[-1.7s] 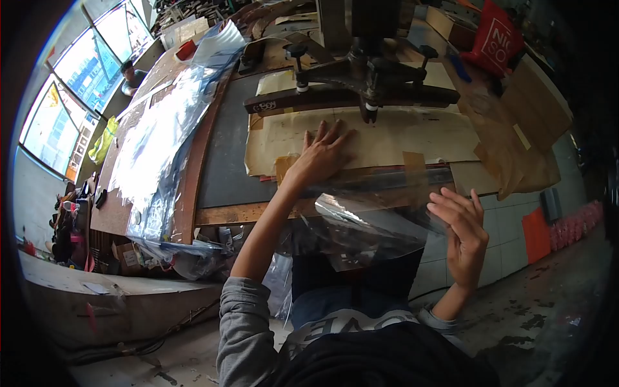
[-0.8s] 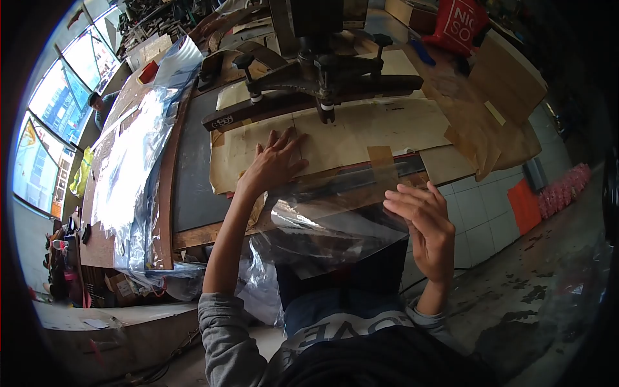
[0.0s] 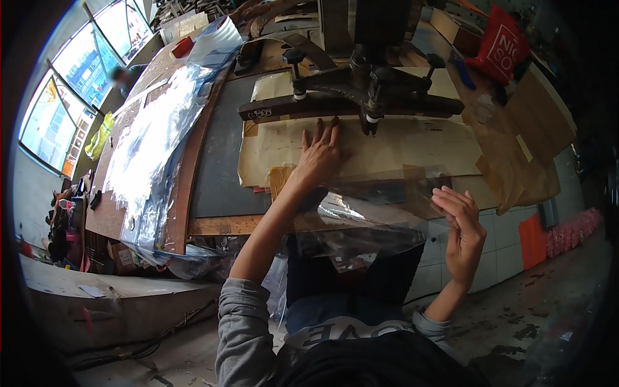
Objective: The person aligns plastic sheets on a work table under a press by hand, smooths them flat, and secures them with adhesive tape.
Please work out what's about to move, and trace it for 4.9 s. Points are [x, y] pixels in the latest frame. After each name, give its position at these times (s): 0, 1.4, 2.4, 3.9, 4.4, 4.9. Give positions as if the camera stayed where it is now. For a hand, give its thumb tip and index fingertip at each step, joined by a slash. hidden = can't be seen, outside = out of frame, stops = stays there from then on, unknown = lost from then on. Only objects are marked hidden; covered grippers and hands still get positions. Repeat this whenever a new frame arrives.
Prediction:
clear plastic sheet: [369, 201] [358, 210] [356, 209] [360, 210] [358, 209] [356, 214]
left hand: [353, 152]/[334, 121] [334, 176]/[330, 146] [312, 240]/[310, 218] [313, 243]/[311, 220] [313, 244]/[311, 218] [305, 234]/[306, 213]
right hand: [449, 210]/[436, 200] [436, 304]/[419, 259] [413, 222]/[421, 195] [414, 222]/[420, 196] [414, 222]/[422, 195] [414, 216]/[421, 194]

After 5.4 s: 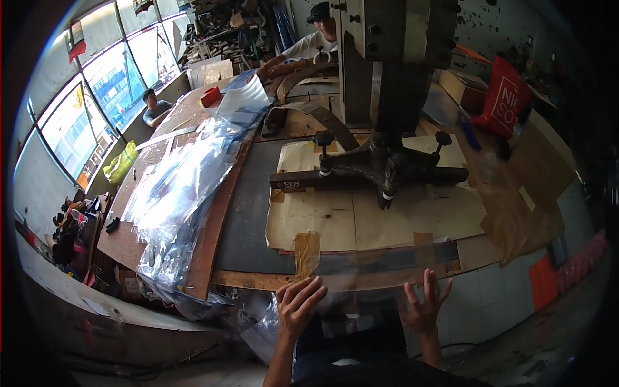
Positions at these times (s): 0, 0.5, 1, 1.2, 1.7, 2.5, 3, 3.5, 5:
clear plastic sheet: [363, 295] [392, 304] [377, 289] [368, 285] [365, 287] [373, 289] [377, 290] [377, 280] [378, 253]
left hand: [320, 296]/[324, 286] [351, 329]/[345, 313] [329, 242]/[330, 217] [328, 242]/[330, 224] [326, 242]/[328, 225] [327, 318]/[329, 297] [340, 312]/[322, 285] [323, 279]/[326, 269] [341, 222]/[341, 203]
right hand: [398, 299]/[406, 282] [452, 296]/[450, 285] [426, 320]/[404, 289] [409, 269]/[419, 232] [411, 278]/[418, 263] [417, 225]/[418, 221] [426, 236]/[422, 231] [410, 232]/[402, 216] [418, 218]/[419, 200]

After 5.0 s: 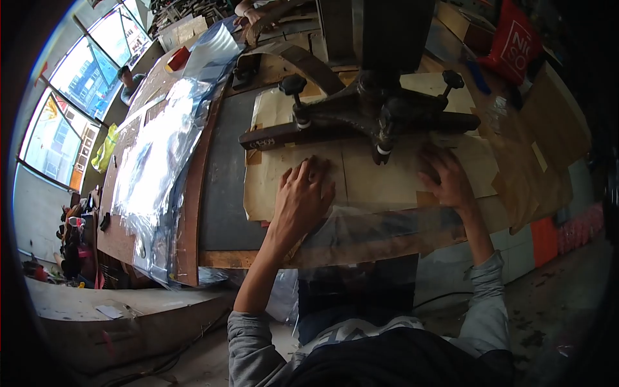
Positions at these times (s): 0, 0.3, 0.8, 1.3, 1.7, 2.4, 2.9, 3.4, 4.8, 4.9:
clear plastic sheet: [375, 218] [373, 221] [371, 213] [373, 215] [372, 213] [371, 213] [370, 211] [371, 212] [375, 206] [377, 204]
left hand: [329, 184]/[326, 160] [323, 184]/[323, 168] [319, 179]/[321, 161] [326, 187]/[319, 172] [331, 194]/[322, 166] [330, 193]/[321, 165] [330, 191]/[321, 165] [329, 187]/[322, 162] stops

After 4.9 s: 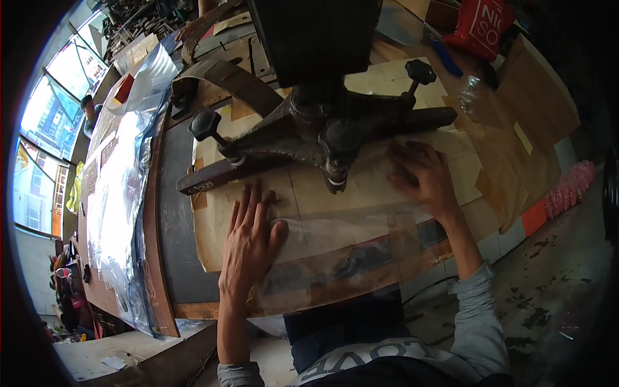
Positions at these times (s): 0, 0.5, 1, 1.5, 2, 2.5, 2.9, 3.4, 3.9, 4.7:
clear plastic sheet: [340, 237] [340, 232] [335, 232] [336, 231] [340, 240] [340, 243] [336, 225] [347, 237] [352, 249] [333, 247]
left hand: [281, 222]/[268, 193] [282, 220]/[268, 190] [280, 219]/[267, 193] [280, 220]/[267, 194] [284, 224]/[267, 202] [276, 222]/[271, 187] [281, 205]/[295, 162] [291, 212]/[298, 176] [314, 258]/[317, 223] [288, 219]/[277, 188]
right hand: [392, 177]/[393, 154] [391, 175]/[391, 152] [394, 176]/[391, 152] [392, 174]/[388, 147] [396, 173]/[388, 154] [397, 172]/[394, 158] [397, 176]/[395, 162] [401, 181]/[399, 164] [403, 190]/[394, 161] [397, 188]/[389, 161]

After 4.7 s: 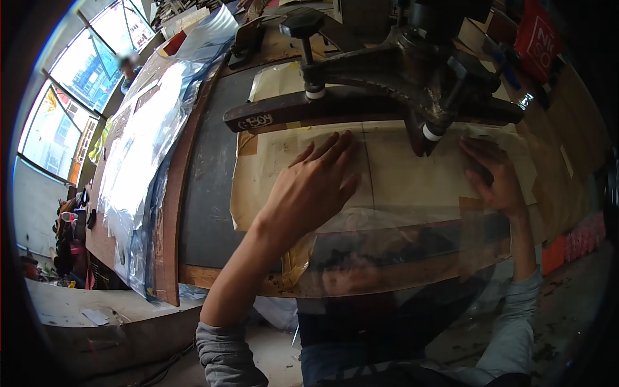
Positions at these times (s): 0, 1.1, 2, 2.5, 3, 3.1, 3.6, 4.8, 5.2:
clear plastic sheet: [399, 224] [403, 218] [401, 215] [398, 212] [405, 211] [403, 216] [410, 211] stops
left hand: [359, 179]/[351, 143] [347, 180]/[322, 146] [334, 179]/[313, 153] [336, 179]/[321, 154] [336, 177]/[320, 153] [334, 177]/[320, 154] [329, 176]/[320, 143] [340, 172]/[318, 141] [341, 170]/[319, 141]
right hand: [468, 174]/[464, 143] [477, 161]/[467, 142] [480, 164]/[467, 141] [480, 167]/[467, 143] [478, 167]/[468, 144] [476, 168]/[468, 145] [474, 165]/[467, 143] [478, 160]/[467, 139] [479, 161]/[467, 136]

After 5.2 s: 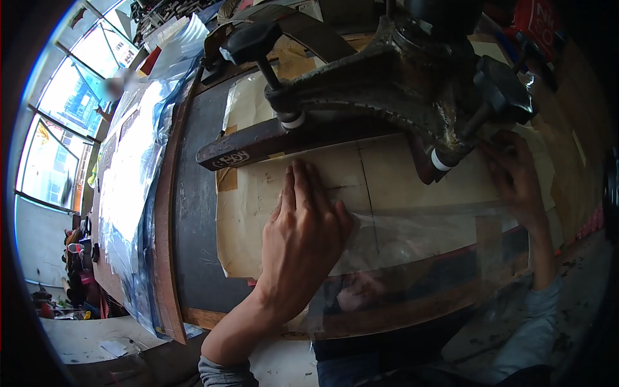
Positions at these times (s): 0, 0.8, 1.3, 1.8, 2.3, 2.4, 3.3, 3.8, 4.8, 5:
clear plastic sheet: [414, 244] [415, 243] [413, 242] [416, 242] [415, 240] [416, 239] [421, 316] [404, 307] stops
right hand: [496, 167]/[482, 141] [492, 167]/[483, 141] [492, 168]/[484, 144] [493, 167]/[485, 143] [493, 166]/[485, 144] [493, 166]/[485, 143] [518, 283]/[523, 252] [480, 312]/[486, 266] stops

